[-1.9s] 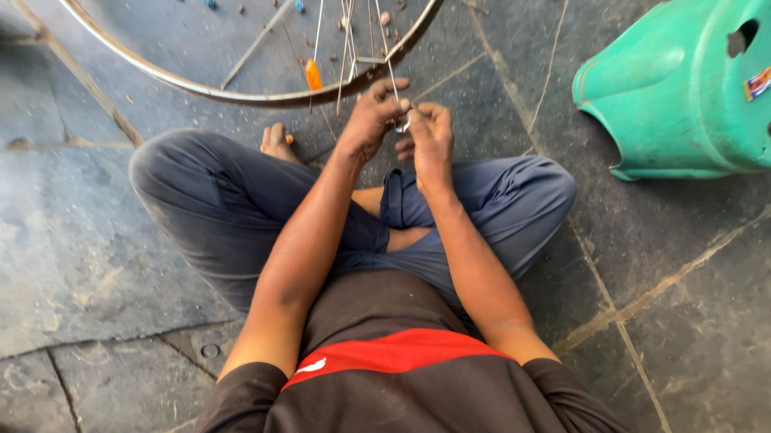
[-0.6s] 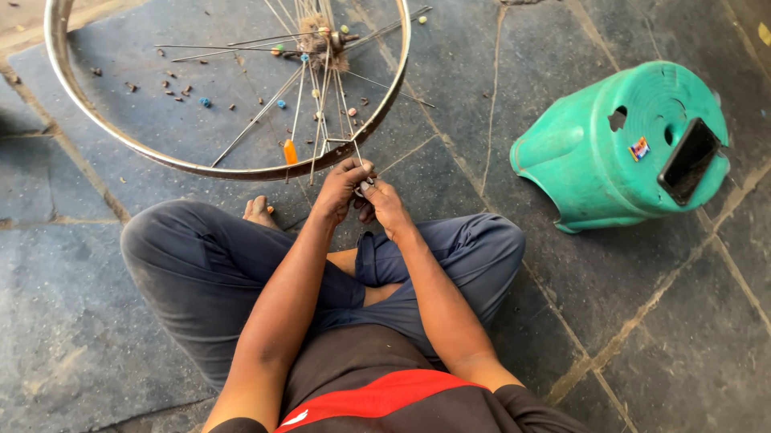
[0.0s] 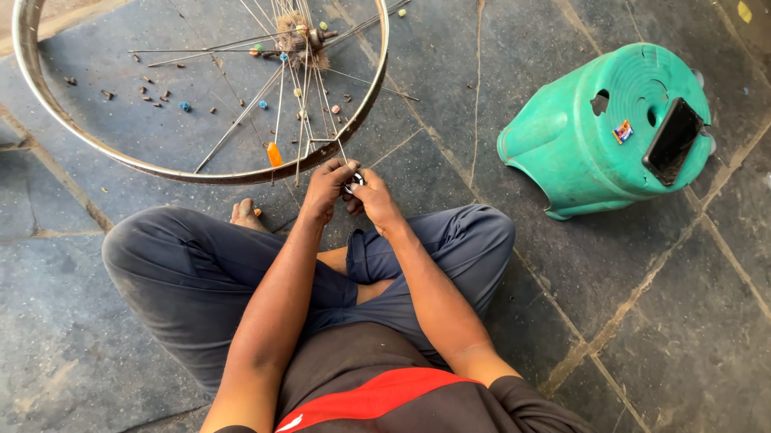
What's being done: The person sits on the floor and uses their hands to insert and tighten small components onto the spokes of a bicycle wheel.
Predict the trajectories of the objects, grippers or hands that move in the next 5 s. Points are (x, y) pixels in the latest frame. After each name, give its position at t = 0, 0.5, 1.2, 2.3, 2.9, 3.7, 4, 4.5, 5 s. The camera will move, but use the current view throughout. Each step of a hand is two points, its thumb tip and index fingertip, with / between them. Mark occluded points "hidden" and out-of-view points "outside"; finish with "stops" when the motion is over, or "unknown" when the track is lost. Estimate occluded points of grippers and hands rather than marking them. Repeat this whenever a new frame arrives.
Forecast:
bicycle wheel with loose spokes: (202, 60) (211, 61) (203, 72) (200, 78) (212, 98) (232, 143) (226, 141) (226, 138) (221, 133)
left hand: (353, 163)/(357, 167) (356, 167)/(358, 173) (348, 165)/(356, 163) (352, 169)/(357, 159) (344, 168)/(357, 163) (323, 156)/(355, 159) (329, 158)/(353, 160) (341, 165)/(354, 161) (342, 168)/(352, 159)
right hand: (355, 184)/(347, 176) (362, 192)/(362, 184) (355, 182)/(349, 175) (381, 171)/(347, 195) (353, 185)/(360, 182) (364, 180)/(362, 175) (363, 183)/(356, 175) stops

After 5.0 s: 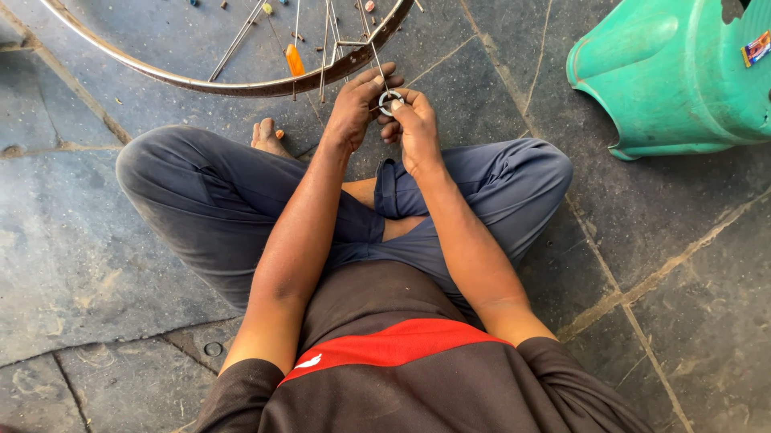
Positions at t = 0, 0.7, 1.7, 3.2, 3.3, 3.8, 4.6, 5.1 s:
round metal spoke wrench: (390, 102) (391, 98) (406, 102) (391, 100) (388, 100) (389, 100) (389, 97) (396, 100)
left hand: (378, 78)/(391, 66) (384, 80)/(391, 90) (368, 67)/(402, 83) (366, 66)/(388, 73) stops
right hand: (396, 103)/(394, 94) (414, 84)/(379, 111) (408, 106)/(399, 97) (394, 100)/(392, 88) (393, 100)/(389, 90) (396, 94)/(389, 90) (398, 102)/(388, 90) (398, 102)/(393, 94)

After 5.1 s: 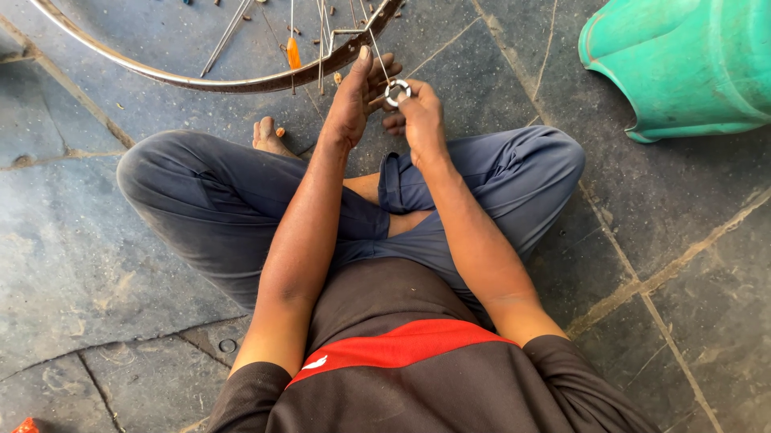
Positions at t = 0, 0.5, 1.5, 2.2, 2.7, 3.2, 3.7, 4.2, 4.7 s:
round metal spoke wrench: (398, 93) (395, 86) (391, 90) (385, 94) (393, 94) hidden hidden hidden (396, 113)
bicycle wheel with loose spokes: (227, 22) (230, 21) (228, 26) (221, 22) (212, 9) (204, 24) (223, 20) (229, 29) (236, 20)
left hand: (360, 58)/(387, 59) (361, 60)/(387, 60) (371, 63)/(389, 62) (384, 73)/(393, 82) (387, 78)/(401, 83) (393, 82)/(395, 112) (397, 86)/(400, 110) (402, 88)/(391, 125) (397, 88)/(397, 116)
right hand: (400, 95)/(395, 86) (392, 93)/(396, 77) (390, 93)/(394, 101) (398, 82)/(380, 101) (391, 101)/(403, 101) (408, 106)/(411, 102) (412, 109)/(415, 109) (408, 114)/(411, 116) (410, 121)/(413, 116)

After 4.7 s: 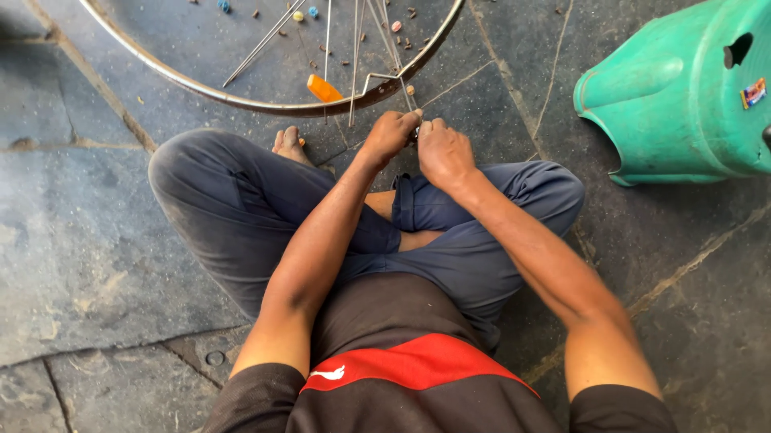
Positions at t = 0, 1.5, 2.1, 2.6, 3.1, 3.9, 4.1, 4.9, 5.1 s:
round metal spoke wrench: (416, 132) (403, 118) (405, 121) (406, 124) (403, 115) (396, 113) (397, 112) (390, 104) (386, 102)
bicycle wheel with loose spokes: (275, 30) outside outside outside (273, 23) outside outside outside outside
left hand: (418, 110)/(414, 135) (401, 115)/(400, 108) (406, 113)/(403, 99) (387, 85)/(386, 85) (408, 77)/(409, 64) (403, 91)/(387, 80) (404, 95)/(392, 94) (400, 80)/(392, 77) (396, 80)/(389, 77)
right hand: (428, 140)/(431, 137) (402, 120)/(399, 133) (412, 108)/(404, 126) (396, 130)/(408, 125) (426, 96)/(403, 118) (398, 101)/(402, 113) (407, 97)/(396, 118) (400, 83)/(384, 105) (377, 99)/(394, 104)

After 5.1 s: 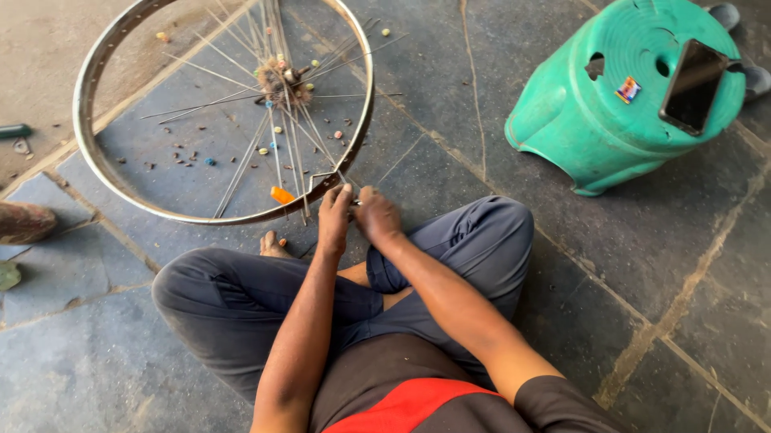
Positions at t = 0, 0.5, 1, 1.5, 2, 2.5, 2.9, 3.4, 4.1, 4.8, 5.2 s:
round metal spoke wrench: (357, 204) (366, 204) (363, 203) (364, 201) (357, 200) (362, 200) (365, 204) (362, 208) (367, 216) (373, 224) (353, 249)
bicycle wheel with loose spokes: (224, 99) (236, 97) (224, 103) (226, 92) (231, 92) (263, 105) (264, 102) (250, 115) (247, 115) (254, 103) (253, 111)
left hand: (346, 187)/(348, 186) (349, 187)/(353, 183) (344, 187)/(351, 182) (337, 181)/(344, 178) (341, 181)/(346, 175) (338, 181)/(346, 176) (343, 181)/(347, 175) (339, 183)/(346, 178) (341, 180)/(353, 179) stops
right hand: (348, 205)/(365, 203) (359, 199)/(364, 207) (361, 215)/(365, 205) (361, 188)/(348, 203) (356, 193)/(366, 200) (356, 207)/(365, 203) (353, 214)/(355, 208) (357, 222)/(364, 225) (359, 234)/(358, 232) (367, 195)/(364, 206) (361, 201)/(365, 211)

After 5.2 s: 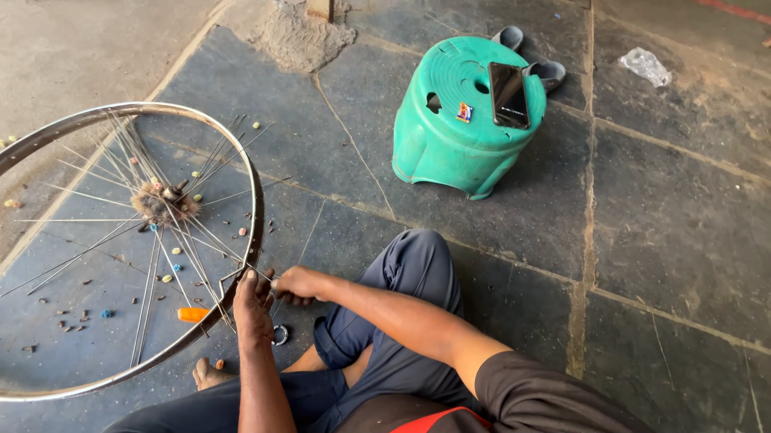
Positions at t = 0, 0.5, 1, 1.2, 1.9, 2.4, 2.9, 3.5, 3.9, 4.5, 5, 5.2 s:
bicycle wheel with loose spokes: (120, 247) (120, 245) (115, 245) (107, 263) (152, 327) (150, 322) (138, 318) (143, 323) (144, 324) (146, 324) stops
left hand: (249, 275)/(254, 266) (254, 271)/(259, 262) (255, 271)/(261, 263) (253, 282)/(260, 274) (234, 290)/(254, 279) stops

